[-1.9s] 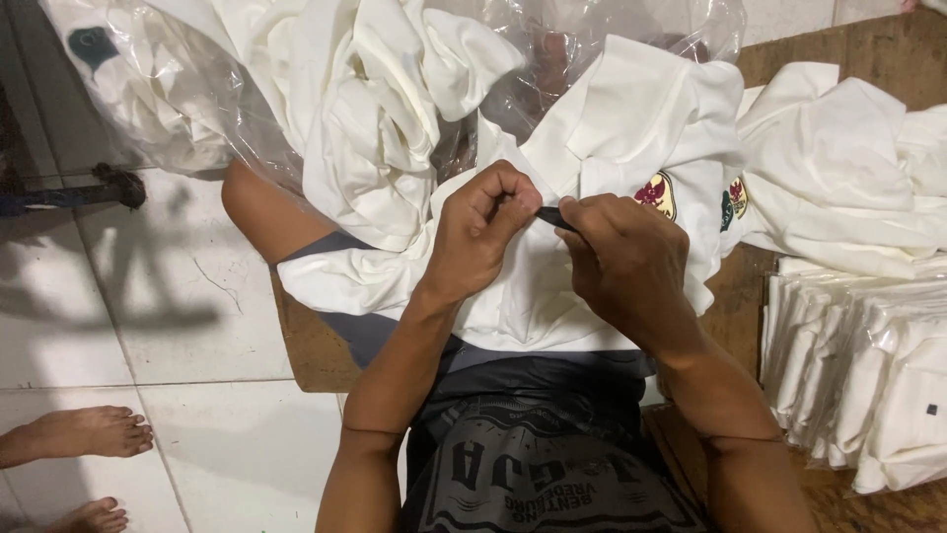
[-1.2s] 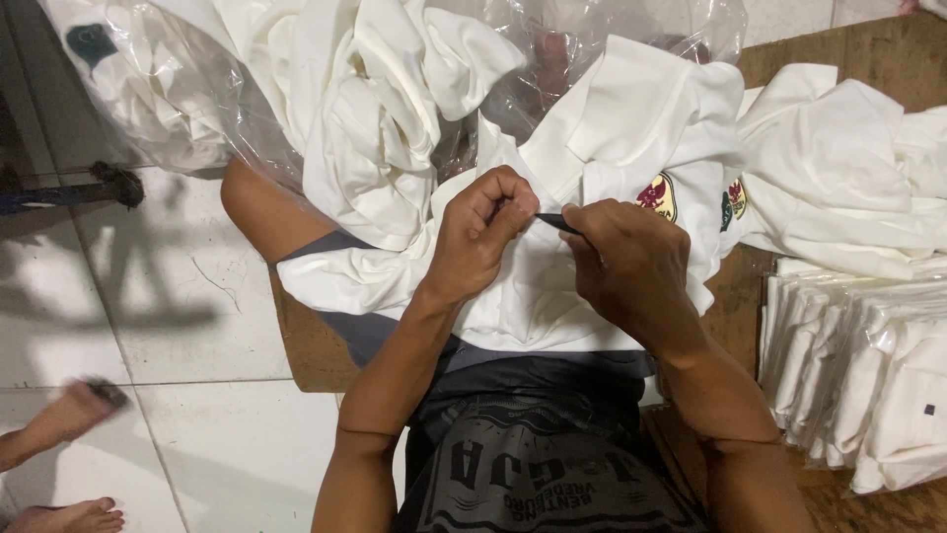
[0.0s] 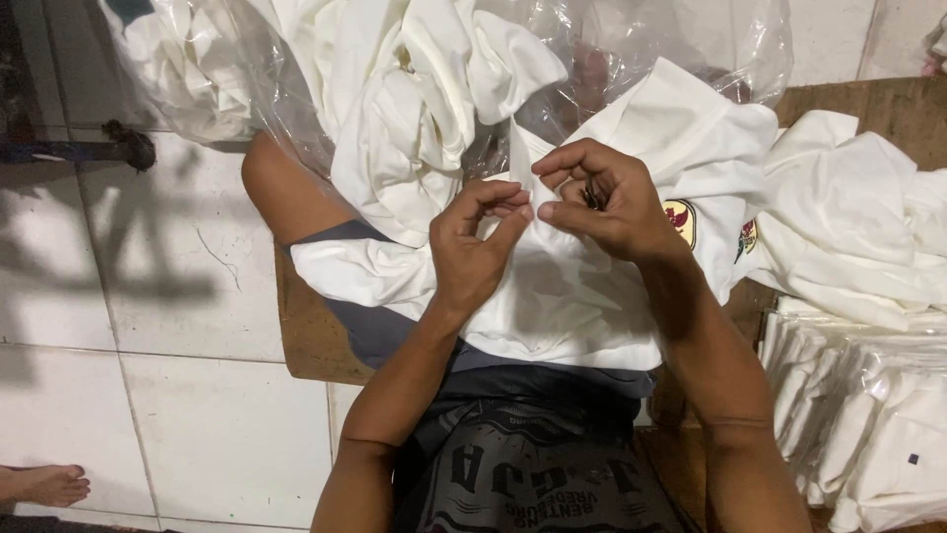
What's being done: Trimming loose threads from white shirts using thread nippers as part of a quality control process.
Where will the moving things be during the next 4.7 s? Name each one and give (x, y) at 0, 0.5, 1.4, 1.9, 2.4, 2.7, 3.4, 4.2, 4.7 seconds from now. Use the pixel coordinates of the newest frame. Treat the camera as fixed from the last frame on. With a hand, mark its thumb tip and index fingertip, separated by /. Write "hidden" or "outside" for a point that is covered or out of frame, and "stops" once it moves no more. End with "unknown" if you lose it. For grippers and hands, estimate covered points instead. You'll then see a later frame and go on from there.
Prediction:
black thread nippers: (592, 194) (591, 208) (606, 214) (606, 222) (607, 225) (605, 222) (571, 227) (595, 228) (590, 311)
left hand: (531, 209)/(518, 188) (531, 202)/(526, 195) (528, 211)/(532, 204) (533, 218)/(535, 220) (521, 229)/(524, 236) (529, 232)/(530, 240) (543, 232)/(546, 243) (508, 197)/(544, 164) (499, 204)/(475, 217)
right hand: (548, 213)/(544, 171) (541, 207)/(540, 190) (558, 208)/(561, 201) (556, 211)/(556, 208) (559, 212)/(558, 210) (559, 208)/(562, 198) (585, 232)/(577, 217) (572, 240)/(576, 190) (587, 274)/(588, 266)

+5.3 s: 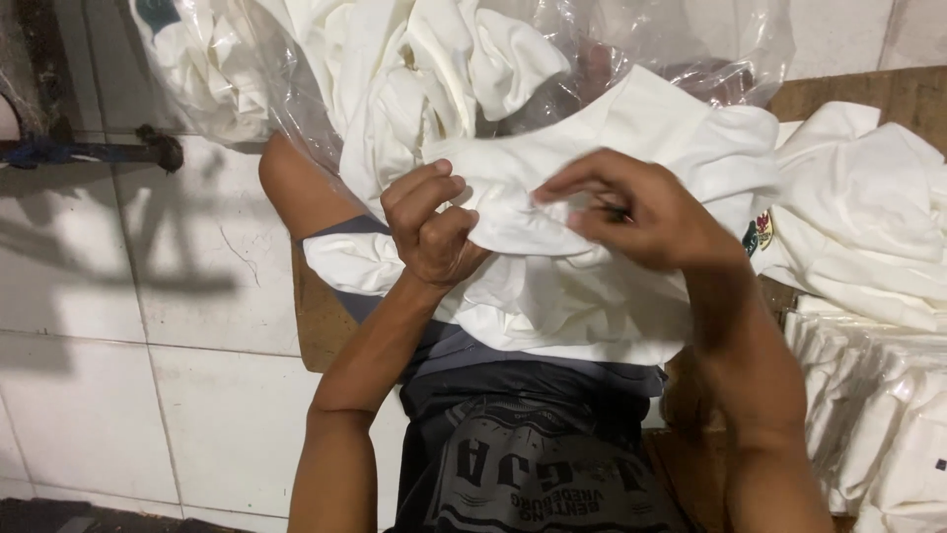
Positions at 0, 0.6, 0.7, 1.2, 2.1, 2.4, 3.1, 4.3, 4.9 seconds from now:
black thread nippers: (614, 210) (633, 190) (639, 192) (636, 241) (640, 250) (640, 252) (630, 239) (653, 165) (601, 167)
left hand: (513, 197)/(467, 220) (486, 151)/(466, 176) (490, 182)/(483, 189) (568, 236)/(567, 243) (561, 250)/(561, 261) (559, 250)/(556, 249) (552, 244)/(558, 253) (472, 175)/(468, 166) (508, 186)/(490, 191)
right hand: (573, 211)/(553, 188) (583, 219)/(585, 158) (586, 216)/(597, 160) (586, 230)/(603, 200) (588, 240)/(604, 210) (591, 237)/(606, 214) (585, 248)/(625, 206) (591, 176)/(615, 141) (543, 187)/(554, 122)

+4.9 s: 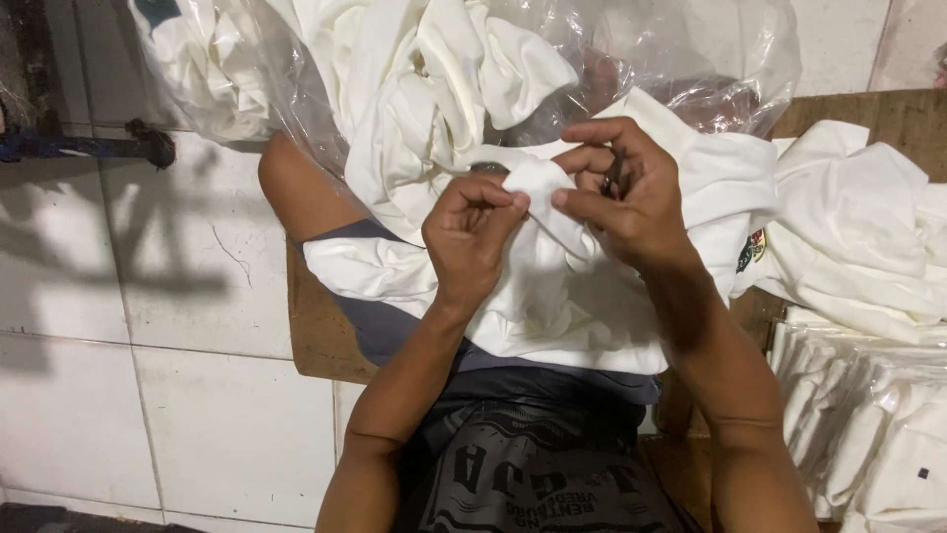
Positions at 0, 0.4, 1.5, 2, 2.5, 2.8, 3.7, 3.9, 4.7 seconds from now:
white polo shirt with embroidered badges: (589, 237) (588, 239) (586, 238) (591, 238) (590, 234) (593, 231) (609, 241) (613, 242) (619, 248)
black thread nippers: (611, 181) (612, 230) (606, 259) (608, 262) (649, 211) (611, 238) (685, 309) (721, 332) (691, 301)
left hand: (519, 196)/(501, 201) (531, 218)/(518, 209) (526, 233)/(518, 225) (525, 233)/(524, 241) (472, 208)/(481, 226) (574, 197)/(556, 213) (518, 297)/(545, 225) (520, 287)/(544, 215) (586, 318)/(573, 299)
right hand: (553, 199)/(565, 134) (557, 219)/(575, 178) (555, 222)/(572, 188) (561, 225)/(593, 184) (597, 201)/(622, 165) (581, 236)/(616, 197) (667, 288)/(668, 273) (677, 292)/(711, 289) (625, 278)/(660, 255)

